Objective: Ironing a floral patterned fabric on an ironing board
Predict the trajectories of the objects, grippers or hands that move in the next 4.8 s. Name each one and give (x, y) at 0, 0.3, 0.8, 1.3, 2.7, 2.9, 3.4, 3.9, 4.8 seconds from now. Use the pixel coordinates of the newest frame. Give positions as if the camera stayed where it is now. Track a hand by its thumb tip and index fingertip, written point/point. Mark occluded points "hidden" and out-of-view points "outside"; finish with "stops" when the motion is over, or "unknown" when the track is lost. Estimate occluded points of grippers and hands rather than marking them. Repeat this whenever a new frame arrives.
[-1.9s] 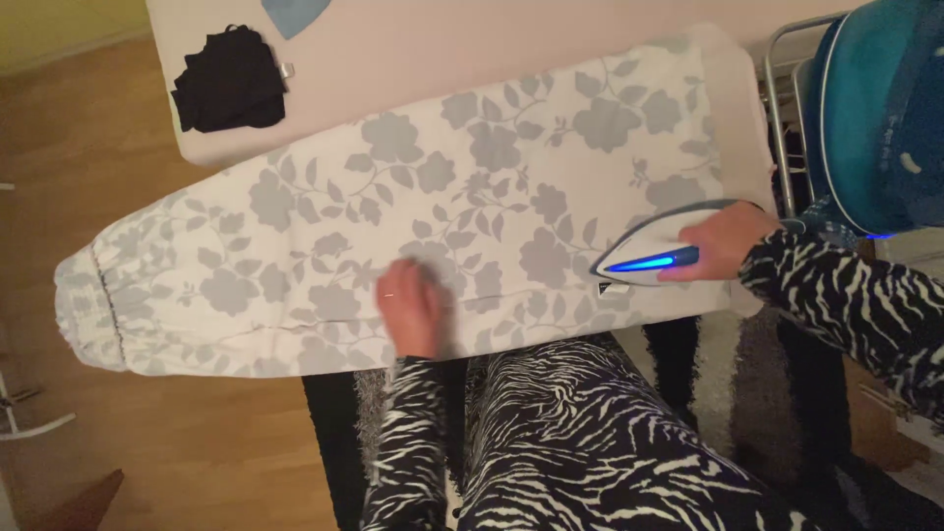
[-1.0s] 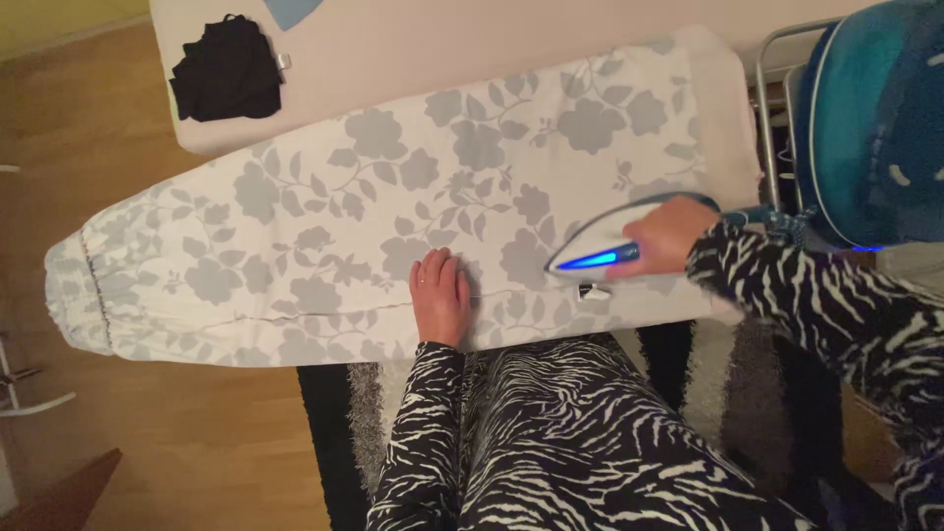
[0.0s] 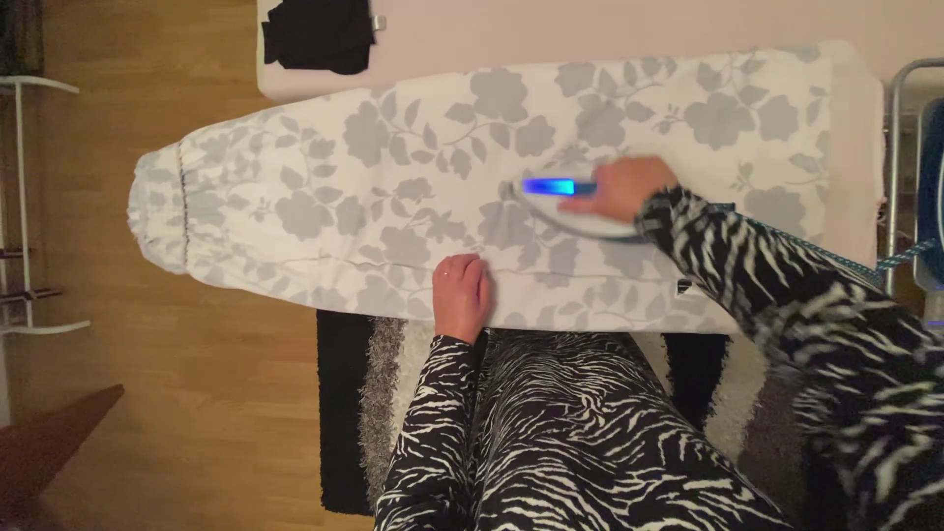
blue and white steam iron: (587, 201) (564, 179) (745, 203) (639, 213) (346, 226) (310, 223) (227, 225) (219, 223) (226, 198)
white fabric with grey floral pattern: (494, 196) (494, 196) (494, 196) (494, 196) (494, 196) (494, 196) (494, 196) (494, 196) (478, 164)
left hand: (483, 272)/(483, 265) (481, 274)/(479, 269) (479, 277)/(479, 273) (470, 279)/(468, 276) (217, 238)/(203, 218) (219, 240)/(197, 216) (168, 276)/(159, 258) (169, 277)/(170, 267) (155, 172)/(154, 173)
right hand: (554, 207)/(603, 197) (522, 178)/(579, 169) (709, 197)/(757, 196) (638, 186)/(640, 196) (314, 225)/(366, 218) (270, 226)/(325, 208) (184, 226)/(237, 208) (175, 226)/(236, 209) (183, 194)/(248, 194)

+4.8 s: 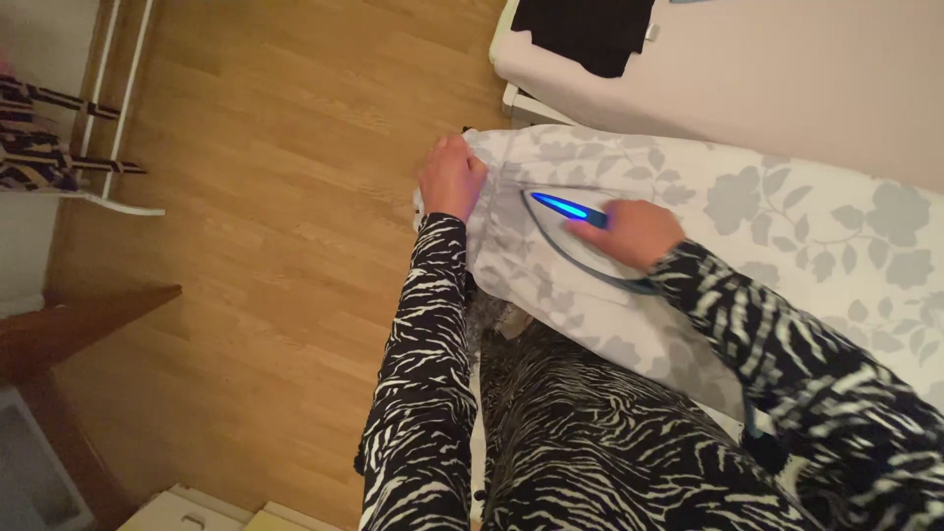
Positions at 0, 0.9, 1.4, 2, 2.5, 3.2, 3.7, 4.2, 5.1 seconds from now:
blue and white steam iron: (597, 240) (619, 237) (766, 270) (632, 210) (571, 196) (650, 216) (824, 274) (654, 245) (737, 334)
white fabric with grey floral pattern: (745, 243) (762, 269) (726, 329) (772, 263) (759, 266) (780, 266) (724, 306) (750, 292) (750, 292)
left hand: (472, 161)/(464, 159) (483, 157)/(473, 151) (488, 158)/(484, 147) (486, 137)/(479, 132) (481, 139)/(475, 145) (480, 158)/(474, 162) (481, 203)/(476, 205) (493, 218)/(484, 224) (613, 278)/(604, 279)
right hand: (562, 225)/(607, 238) (583, 223)/(625, 237) (747, 247)/(782, 274) (598, 201)/(644, 212) (540, 185)/(586, 191) (610, 203)/(657, 219) (803, 253)/(841, 284) (622, 240)/(664, 245) (709, 340)/(746, 345)

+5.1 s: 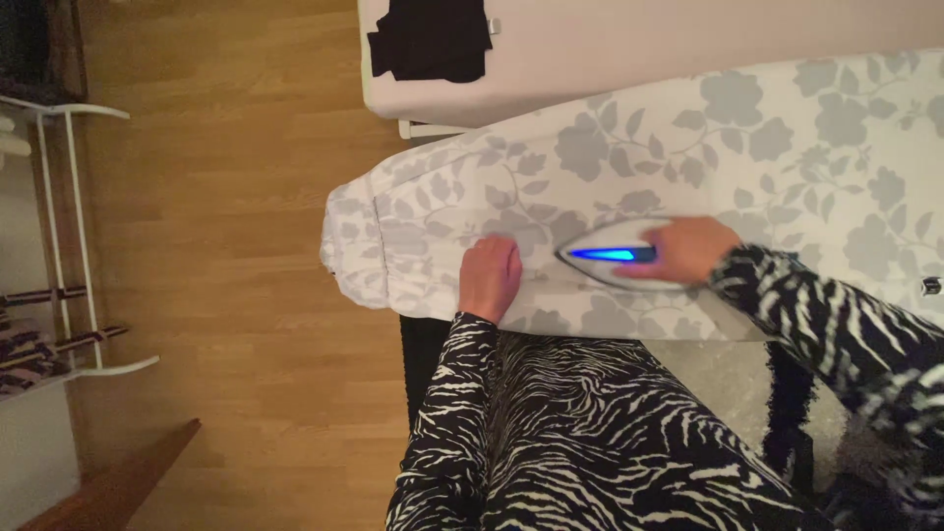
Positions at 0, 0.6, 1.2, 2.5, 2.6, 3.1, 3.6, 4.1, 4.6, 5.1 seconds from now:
blue and white steam iron: (637, 255) (697, 200) (816, 194) (883, 253) (914, 261) outside outside outside (912, 202) (727, 181)
left hand: (516, 251)/(510, 255) (528, 260)/(523, 268) (573, 263)/(570, 267) (701, 260)/(694, 260) (709, 259)/(701, 259) (752, 266)/(746, 266) (812, 266)/(807, 262) (801, 282)/(793, 280) (789, 277)/(781, 278) (692, 274)/(687, 278)
right hand: (610, 271)/(654, 261) (663, 183)/(707, 206) (786, 168)/(828, 194) (860, 260)/(875, 253) (891, 269)/(906, 265) outside outside outside (894, 208)/(908, 192) (699, 183)/(724, 151)

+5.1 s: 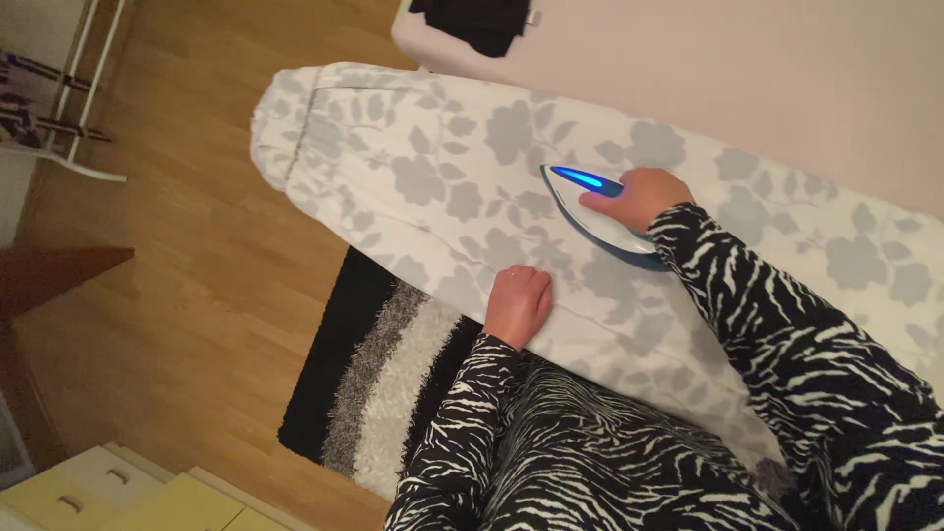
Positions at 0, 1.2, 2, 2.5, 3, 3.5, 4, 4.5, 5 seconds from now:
blue and white steam iron: (608, 214) (731, 232) (870, 289) (782, 388) (923, 350) (940, 365) outside stops
white fabric with grey floral pattern: (568, 243) (568, 243) (568, 243) (568, 243) (568, 243) (568, 243) (568, 243) (615, 249) (657, 208)
left hand: (549, 287)/(544, 289) (556, 289)/(553, 287) (600, 318)/(600, 314) (616, 321)/(614, 315) (627, 340)/(623, 340) (621, 347)/(622, 341) (526, 294)/(520, 291) (402, 237)/(410, 228) (394, 237)/(399, 237)
right hand: (575, 198)/(625, 191) (709, 223)/(751, 228) (873, 273)/(916, 295) (776, 385)/(802, 399) outside outside (864, 412)/(863, 384) (793, 419)/(796, 417) (797, 412)/(800, 420)

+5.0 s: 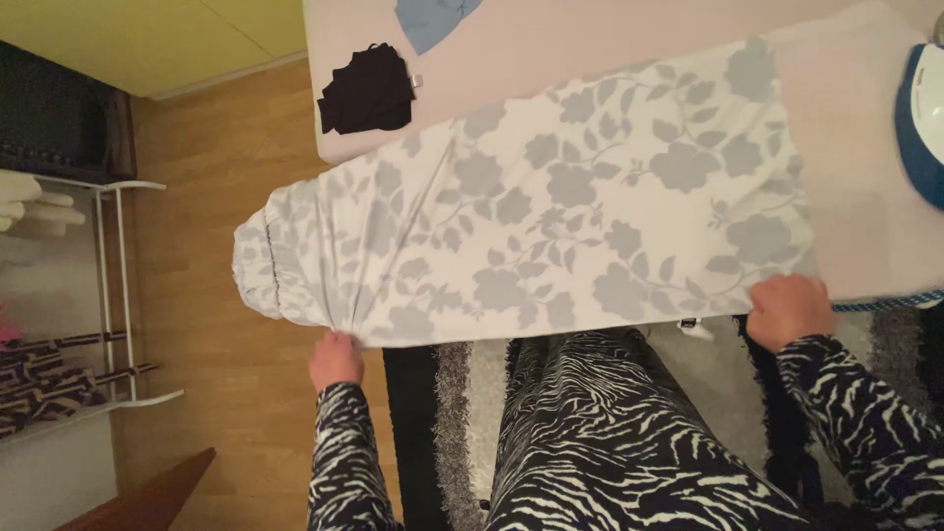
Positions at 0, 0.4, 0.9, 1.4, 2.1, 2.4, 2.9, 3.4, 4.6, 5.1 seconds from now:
blue and white steam iron: (925, 121) (925, 121) (925, 121) (858, 113) (722, 227) (706, 242) (685, 259) (683, 281) (656, 227) (648, 152)
white fabric with grey floral pattern: (546, 214) (537, 195) (513, 209) (516, 196) (484, 171) (493, 161) (499, 138) (557, 125) (510, 115) (510, 115)
left hand: (349, 352)/(356, 351) (381, 331)/(383, 333) (404, 351)/(412, 346) (494, 312)/(487, 317) (656, 53)/(675, 37) (691, 56)/(695, 48) (724, 82)/(725, 86) (790, 234)/(793, 235) (475, 267)/(470, 246) (532, 217)/(524, 191)
right hand: (768, 310)/(775, 316) (770, 338)/(778, 335) (752, 293)/(743, 298) (898, 82)/(936, 79) (725, 209)/(740, 213) (711, 243)/(712, 233) (683, 261)/(686, 245) (664, 284)/(666, 264) (632, 213)/(664, 217) (625, 132)/(668, 155)

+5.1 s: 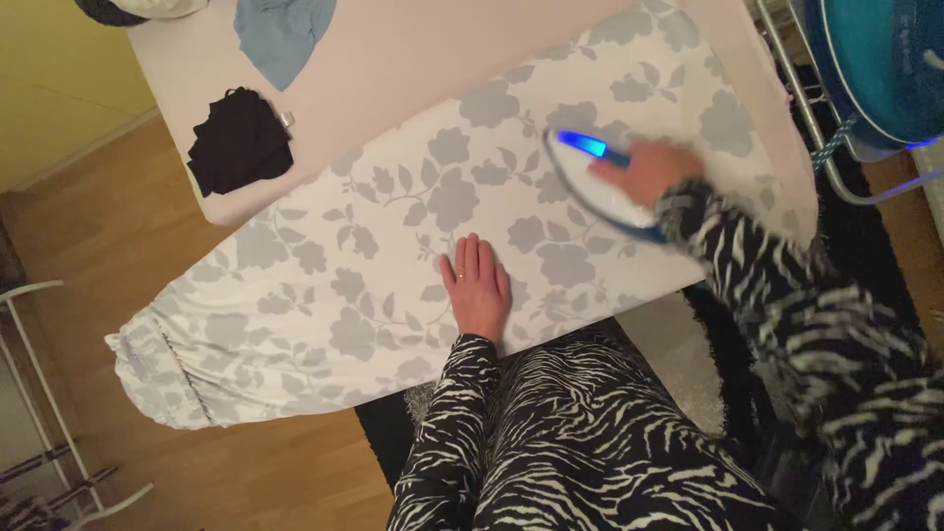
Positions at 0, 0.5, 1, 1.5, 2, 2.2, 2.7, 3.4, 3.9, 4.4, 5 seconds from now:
blue and white steam iron: (611, 180) (631, 252) (742, 131) (691, 210) (629, 106) (622, 112) (585, 270) (507, 218) (608, 223) (585, 179) (719, 127)
left hand: (499, 267)/(486, 241) (497, 266)/(486, 243) (498, 266)/(487, 242) (496, 269)/(486, 241) (499, 262)/(488, 238) (499, 263)/(488, 239) (428, 306)/(410, 291) (420, 312)/(401, 295) (417, 314)/(400, 297) stops
right hand: (586, 174)/(632, 181) (603, 242)/(648, 257) (722, 96)/(781, 116) (659, 213)/(712, 216) (599, 112)/(646, 93) (589, 117)/(641, 101) (559, 302)/(596, 273) (475, 237)/(528, 206) (577, 236)/(625, 213) (548, 190)/(604, 169) (685, 112)/(726, 93)

